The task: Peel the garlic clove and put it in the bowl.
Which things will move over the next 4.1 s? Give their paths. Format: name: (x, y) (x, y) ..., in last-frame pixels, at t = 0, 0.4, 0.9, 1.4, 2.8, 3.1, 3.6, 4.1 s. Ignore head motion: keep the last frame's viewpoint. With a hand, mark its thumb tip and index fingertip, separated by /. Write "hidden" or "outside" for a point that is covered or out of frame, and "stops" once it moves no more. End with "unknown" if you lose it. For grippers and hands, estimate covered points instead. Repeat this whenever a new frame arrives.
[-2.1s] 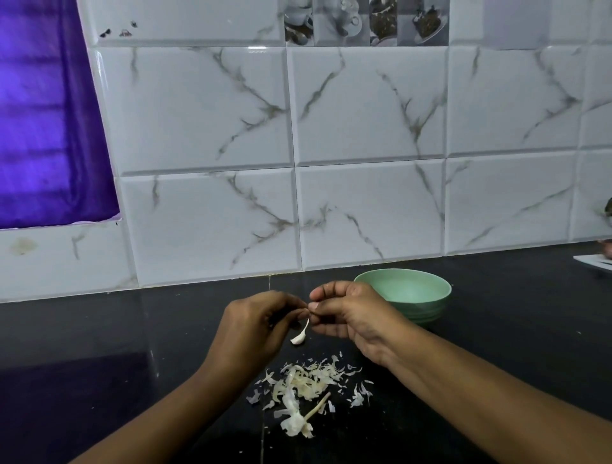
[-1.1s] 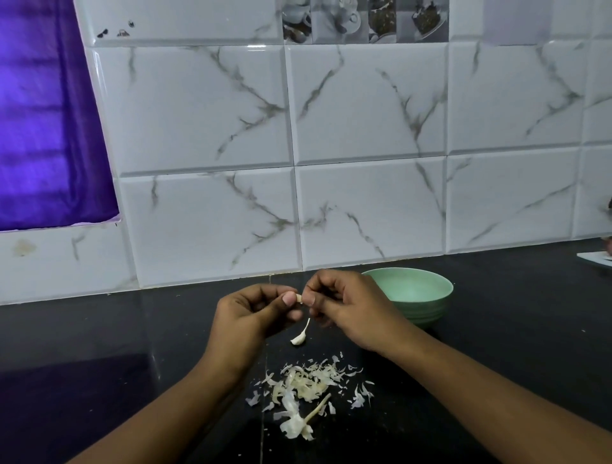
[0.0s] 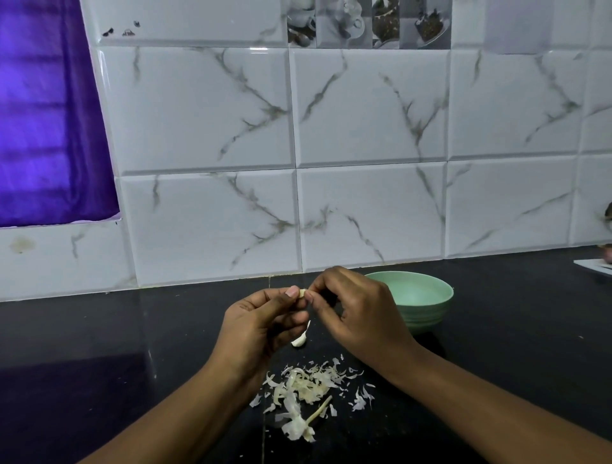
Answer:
small garlic clove: (302, 293) (303, 292) (296, 297) (301, 307) (305, 308) (306, 312) stops
left hand: (298, 293)/(304, 295) (302, 298)/(308, 305) (296, 302)/(299, 301) (301, 314)/(304, 308) (305, 311)/(312, 319) (305, 315)/(312, 325) (307, 321)/(311, 325) (302, 311)/(303, 320)
right hand: (307, 290)/(315, 294) (306, 293)/(312, 295) (310, 319)/(320, 310) (308, 306)/(311, 306) (321, 304)/(317, 313) (323, 321)/(328, 321) (324, 304)/(318, 310) (308, 314)/(309, 315)

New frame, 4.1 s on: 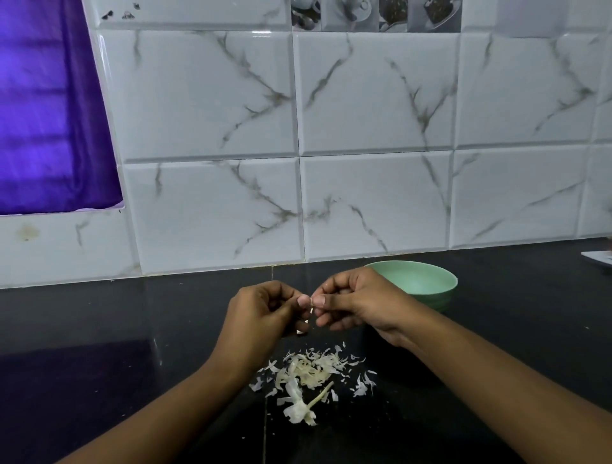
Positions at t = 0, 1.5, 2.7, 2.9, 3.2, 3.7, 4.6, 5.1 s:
small garlic clove: (311, 302) (315, 301) (314, 281) (311, 282) (306, 285) (302, 292) (304, 288) (302, 295)
left hand: (304, 298)/(305, 306) (314, 305)/(312, 300) (302, 290)/(299, 295) (306, 291)/(308, 288) (302, 285)/(308, 292) (296, 289)/(302, 296) (295, 288)/(303, 297) (293, 293)/(301, 300)
right hand: (310, 301)/(311, 302) (312, 293)/(307, 307) (313, 281)/(308, 285) (311, 284)/(309, 285) (306, 286)/(307, 284) (304, 292)/(303, 288) stops

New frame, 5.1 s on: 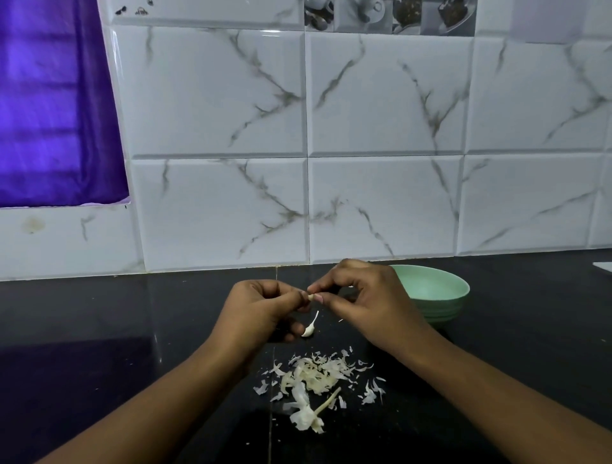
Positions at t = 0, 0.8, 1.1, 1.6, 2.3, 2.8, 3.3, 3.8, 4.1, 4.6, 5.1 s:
small garlic clove: (311, 297) (310, 295) (320, 294) (327, 293) (319, 299) (303, 293) (317, 299) (319, 299) (318, 301) (344, 292) (418, 265)
left hand: (302, 294)/(310, 302) (293, 288)/(305, 299) (307, 294)/(302, 326) (325, 324)/(300, 324) (321, 305)/(325, 300) (305, 297)/(312, 300) (315, 301)/(318, 308) (318, 302)/(318, 310) (311, 296)/(315, 312) (324, 295)/(318, 305) (383, 291)/(380, 292)
right hand: (314, 297)/(308, 290) (313, 298)/(313, 289) (319, 297)/(317, 292) (326, 297)/(326, 294) (317, 304)/(323, 302) (329, 306)/(327, 278) (312, 305)/(310, 300) (325, 277)/(333, 296) (318, 299)/(320, 298) (344, 292)/(343, 283) (418, 270)/(412, 262)

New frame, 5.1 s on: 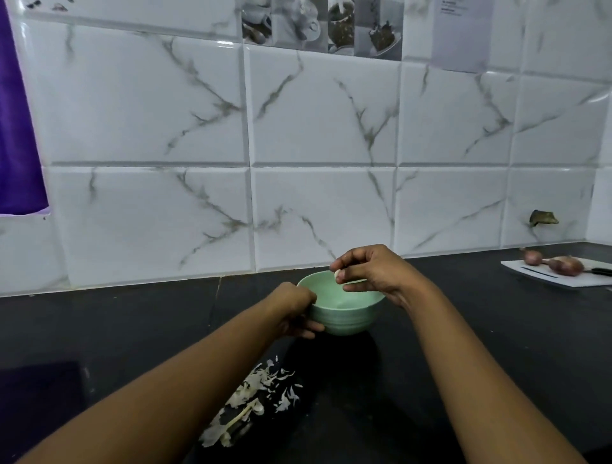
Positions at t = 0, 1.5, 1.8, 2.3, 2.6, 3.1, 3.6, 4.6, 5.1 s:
larger garlic clove: hidden (243, 335) (240, 314) (232, 311) (237, 305) (233, 302) (236, 302) (241, 313) (238, 309)
left hand: (311, 300)/(310, 300) (230, 342)/(238, 325) (238, 323)/(243, 304) (234, 314)/(235, 311) (236, 312)/(237, 305) (239, 308)/(237, 305) (231, 308)/(235, 301) (243, 321)/(246, 303) (245, 317)/(234, 287)
right hand: (338, 279)/(332, 272) (246, 332)/(237, 334) (244, 314)/(243, 306) (236, 324)/(238, 314) (239, 315)/(244, 310) (234, 301)/(240, 299) (249, 306)/(252, 300) (247, 311)/(244, 313) (248, 305)/(249, 307)

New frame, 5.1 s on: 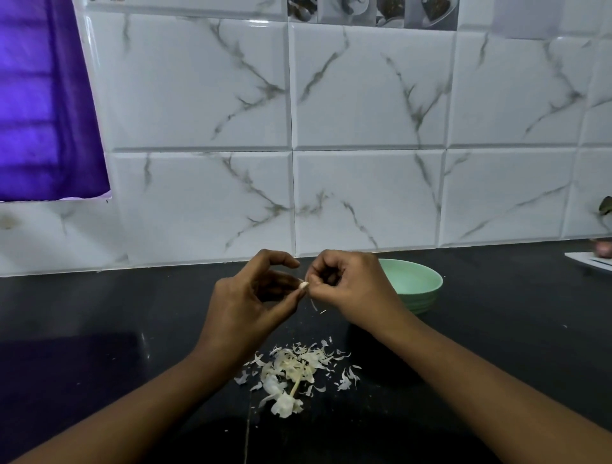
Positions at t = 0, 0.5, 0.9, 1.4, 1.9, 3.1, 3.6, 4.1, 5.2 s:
larger garlic clove: (303, 286) (302, 285) (312, 320) (308, 326) (306, 327) (305, 305) (293, 285) (299, 293) (284, 282)
left hand: (308, 294)/(299, 264) (299, 291)/(303, 271) (279, 321)/(288, 304) (283, 337)/(294, 323) (282, 336)/(292, 326) (292, 319)/(295, 292) (297, 296)/(296, 279) (302, 304)/(302, 284) (283, 284)/(290, 277)
right hand: (308, 284)/(309, 286) (305, 290)/(296, 295) (309, 321)/(308, 317) (302, 326)/(301, 320) (299, 324)/(301, 323) (310, 308)/(302, 305) (298, 284)/(295, 286) (298, 289)/(301, 291) (305, 304)/(315, 300)

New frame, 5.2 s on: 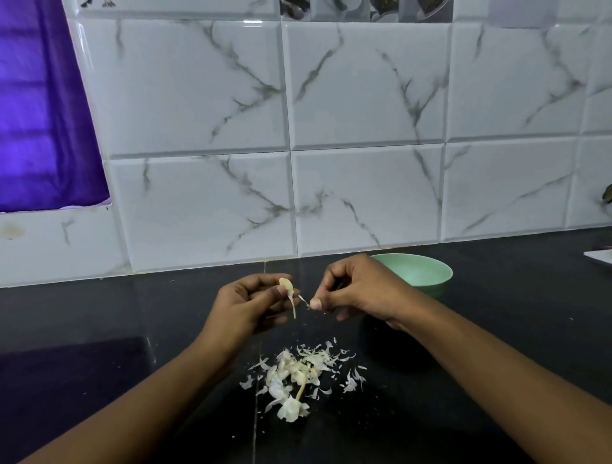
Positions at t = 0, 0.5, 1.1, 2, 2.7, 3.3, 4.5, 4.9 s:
larger garlic clove: (286, 285) (293, 300) (304, 306) (299, 304) (295, 305) (299, 308) (299, 305) (303, 304)
left hand: (285, 287)/(291, 280) (293, 310)/(304, 294) (303, 312)/(309, 309) (298, 319)/(305, 308) (294, 319)/(299, 305) (297, 323)/(302, 311) (297, 321)/(301, 310) (300, 316)/(299, 311)
right hand: (308, 307)/(318, 303) (311, 278)/(300, 297) (303, 302)/(298, 294) (313, 312)/(301, 293) (324, 317)/(309, 311) (315, 304)/(323, 303) (324, 267)/(317, 307) (312, 311)/(301, 289)

